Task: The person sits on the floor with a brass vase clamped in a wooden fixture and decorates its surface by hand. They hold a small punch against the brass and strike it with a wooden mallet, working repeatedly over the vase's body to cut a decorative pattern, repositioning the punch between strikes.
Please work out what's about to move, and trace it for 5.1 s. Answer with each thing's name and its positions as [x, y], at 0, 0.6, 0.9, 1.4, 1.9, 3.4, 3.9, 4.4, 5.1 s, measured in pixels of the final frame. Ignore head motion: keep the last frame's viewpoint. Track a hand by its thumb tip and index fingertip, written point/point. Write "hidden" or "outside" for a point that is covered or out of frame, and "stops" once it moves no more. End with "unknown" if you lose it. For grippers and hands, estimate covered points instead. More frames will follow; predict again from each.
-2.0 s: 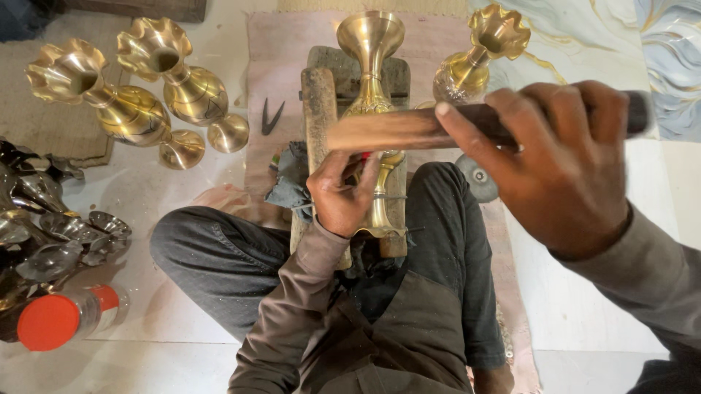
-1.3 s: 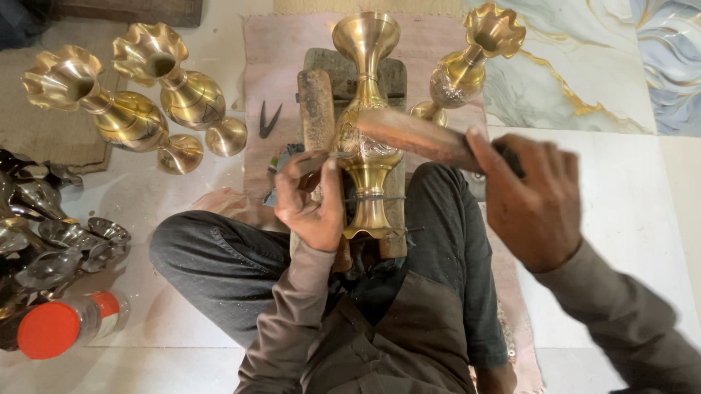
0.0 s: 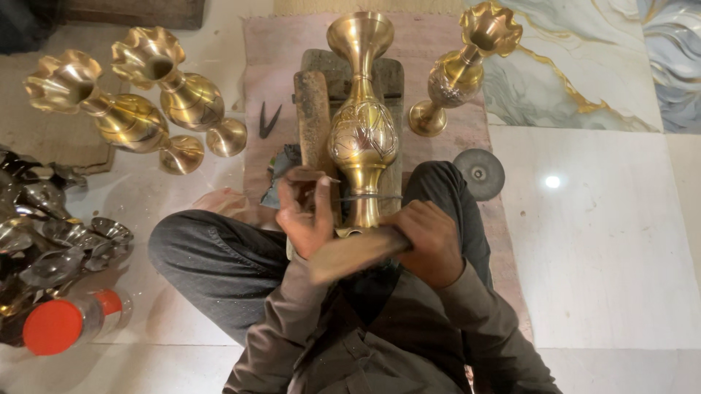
flat wooden mallet: [378, 245] [438, 160] [448, 151] [481, 103] [487, 102] [482, 172] [492, 186] [507, 189] [493, 203]
small metal punch: [318, 184] [368, 117] [375, 118] [378, 116] [390, 116] [406, 139] [405, 148] [406, 153] [400, 160]
left hand: [321, 180]/[310, 172] [371, 136]/[369, 89] [375, 133]/[377, 86] [377, 132]/[380, 86] [381, 132]/[393, 92] [390, 149]/[423, 121] [389, 153]/[430, 132] [388, 156]/[429, 142] [376, 155]/[421, 151]
right hand: [390, 242]/[392, 222] [454, 204]/[466, 163] [474, 197]/[471, 153] [504, 157]/[506, 105] [509, 156]/[507, 106] [477, 212]/[500, 178] [468, 219]/[498, 191] [466, 220]/[497, 195] [459, 223]/[491, 198]

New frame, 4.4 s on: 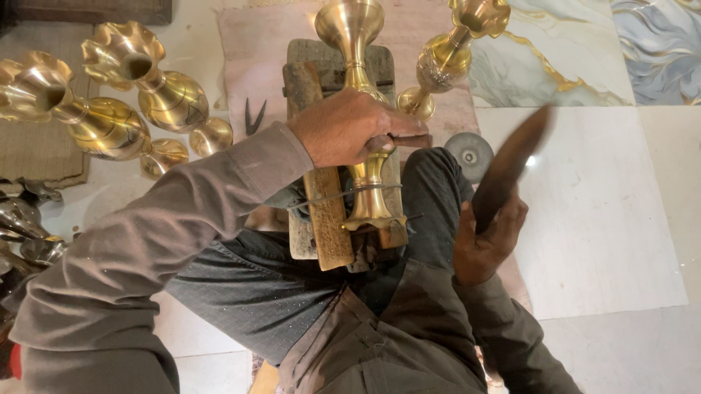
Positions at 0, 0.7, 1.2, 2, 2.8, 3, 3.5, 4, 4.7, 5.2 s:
flat wooden mallet: [507, 170] [494, 184] [448, 177] [485, 208] [443, 187] [451, 198] [433, 187] [433, 182] [461, 178] [439, 153]
small metal punch: [405, 141] [401, 148] [394, 151] [394, 161] [386, 161] [389, 164] [373, 157] [369, 155] [341, 117] [378, 115]
left hand: [387, 145]/[429, 128] [375, 144]/[421, 137] [371, 148]/[416, 143] [365, 152]/[408, 153] [364, 152]/[400, 153] [364, 150]/[398, 154] [356, 152]/[389, 157] [350, 152]/[386, 160] [346, 131]/[364, 111] [378, 129]/[380, 90]
right hand: [468, 204]/[498, 176] [461, 207]/[492, 180] [460, 215]/[490, 191] [458, 220]/[487, 199] [460, 220]/[480, 199] [459, 218]/[479, 198] [457, 217]/[467, 201] [461, 216]/[471, 195] [461, 212]/[475, 178] [465, 192]/[469, 152]

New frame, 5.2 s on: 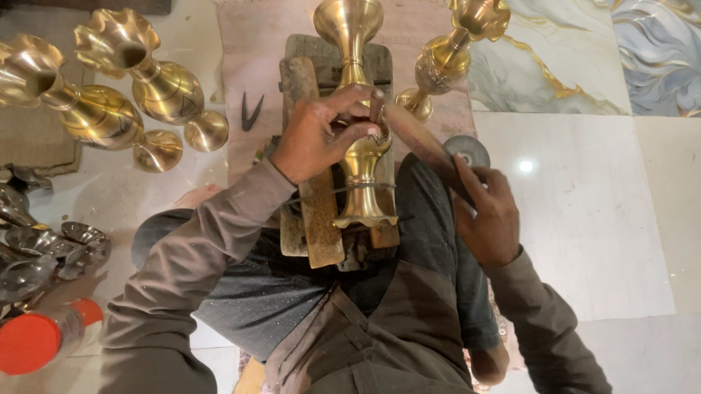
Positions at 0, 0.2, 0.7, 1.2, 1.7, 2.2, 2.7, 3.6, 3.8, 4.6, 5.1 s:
flat wooden mallet: [435, 154] [439, 148] [483, 98] [458, 81] [436, 115] [442, 114] [455, 99] [456, 97] [460, 109] [460, 176] [434, 184]
small metal punch: [375, 114] [381, 113] [387, 114] [370, 114] [341, 143] [339, 136] [342, 136] [371, 120] [382, 119] [409, 145] [412, 138]
left hand: [373, 127]/[377, 88] [376, 131]/[384, 89] [378, 132]/[391, 92] [370, 131]/[368, 100] [359, 140]/[349, 122] [360, 137]/[341, 117] [362, 137]/[344, 118] [374, 133]/[371, 106] [377, 130]/[381, 99] [397, 154]/[428, 135] [398, 147]/[427, 126]
right hand: [459, 194]/[464, 155] [472, 185]/[470, 143] [498, 153]/[507, 107] [499, 130]/[482, 83] [475, 118]/[440, 96] [492, 125]/[453, 105] [488, 108]/[457, 88] [518, 121]/[496, 90] [519, 136]/[506, 98] [466, 211]/[496, 182] [448, 216]/[462, 177]

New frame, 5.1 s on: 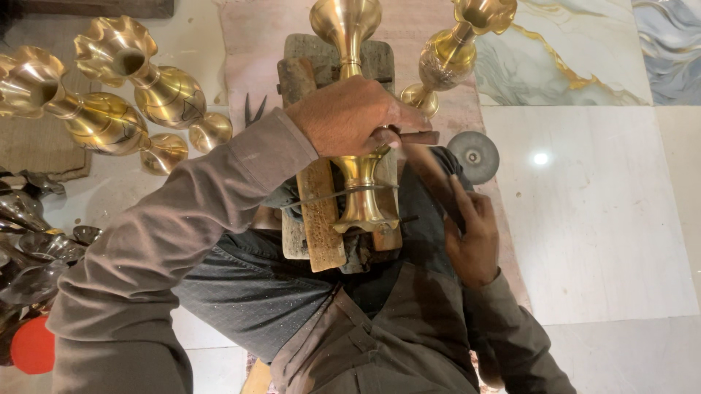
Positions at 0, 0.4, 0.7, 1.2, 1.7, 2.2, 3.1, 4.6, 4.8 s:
flat wooden mallet: [438, 184] [475, 168] [471, 151] [445, 125] [449, 83] [477, 65] [434, 115] [416, 102] [415, 109]
small metal punch: [413, 138] [412, 137] [401, 122] [372, 105] [376, 102] [379, 101] [371, 119] [353, 133] [343, 139]
left hand: [399, 147]/[429, 125] [396, 144]/[424, 123] [393, 132]/[414, 105] [375, 125]/[372, 82] [378, 122]/[374, 80] [378, 122]/[375, 76] [371, 138]/[371, 101] [364, 138]/[358, 121] [359, 140]/[355, 126]
right hand: [453, 217]/[466, 176] [482, 203]/[499, 167] [491, 194]/[502, 156] [484, 168]/[471, 124] [503, 115]/[485, 65] [500, 116]/[485, 56] [479, 149]/[459, 109] [476, 110]/[438, 91] [473, 110]/[429, 94]

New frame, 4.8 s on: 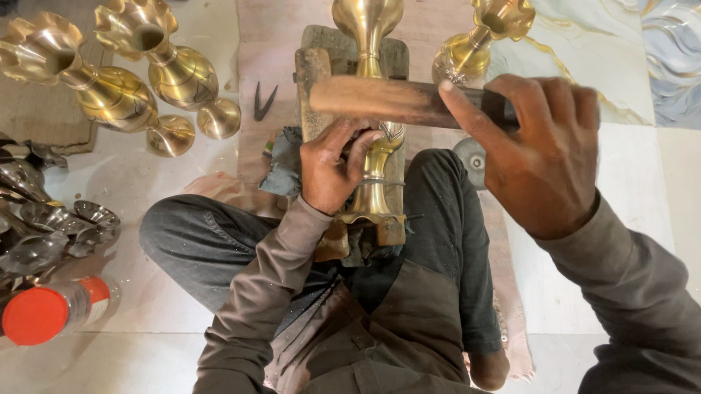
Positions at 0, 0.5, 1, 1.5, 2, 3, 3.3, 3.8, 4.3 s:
flat wooden mallet: [433, 105] [434, 120] [418, 130] [436, 125] [447, 129] [435, 199] [459, 198] [467, 195] [482, 204]
small metal punch: [357, 131] [347, 153] [342, 164] [340, 147] [390, 118] [430, 155] stops
left hand: [372, 133]/[370, 118] [368, 145]/[361, 135] [364, 149]/[361, 138] [361, 142]/[348, 132] [388, 133]/[393, 108] [409, 155]/[441, 147] [411, 157]/[442, 150] [410, 157]/[441, 143] [410, 156]/[440, 141]
right hand: [490, 111]/[448, 91] [500, 127]/[466, 106] [476, 133]/[442, 119] [497, 138]/[464, 116] [491, 158]/[472, 119] [432, 226]/[447, 185] [444, 227]/[467, 195] [452, 222]/[482, 196] [450, 230]/[485, 201]

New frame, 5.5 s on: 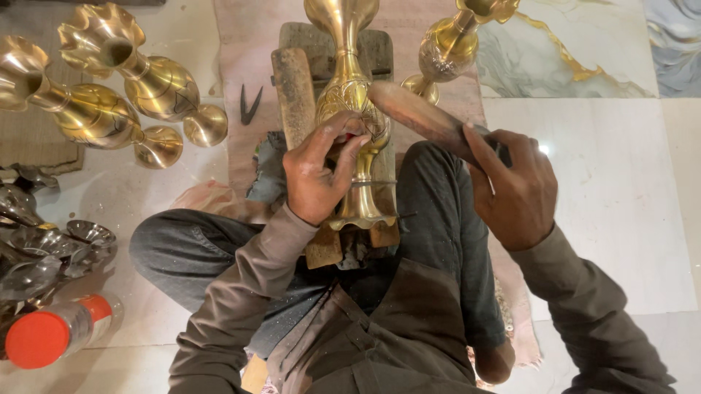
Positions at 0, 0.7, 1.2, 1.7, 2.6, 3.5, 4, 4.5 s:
flat wooden mallet: [440, 128] [440, 119] [444, 123] [460, 131] [452, 148] [450, 147] [429, 151] [484, 131]
small metal punch: [350, 131] [350, 140] [358, 139] [367, 140] [351, 160] [323, 119] [372, 121] [378, 126]
left hand: [363, 138]/[351, 111] [369, 139]/[365, 124] [372, 140]/[371, 120] [367, 150]/[372, 130] [362, 155]/[365, 140] [336, 127]/[331, 108] [365, 136]/[379, 97] [367, 138]/[387, 105]
right hand: [474, 166]/[465, 129] [495, 135]/[468, 104] [505, 141]/[481, 111] [504, 154]/[490, 123] [505, 157]/[474, 138] [483, 186]/[480, 146] [460, 187]/[457, 148] [497, 171]/[500, 125]

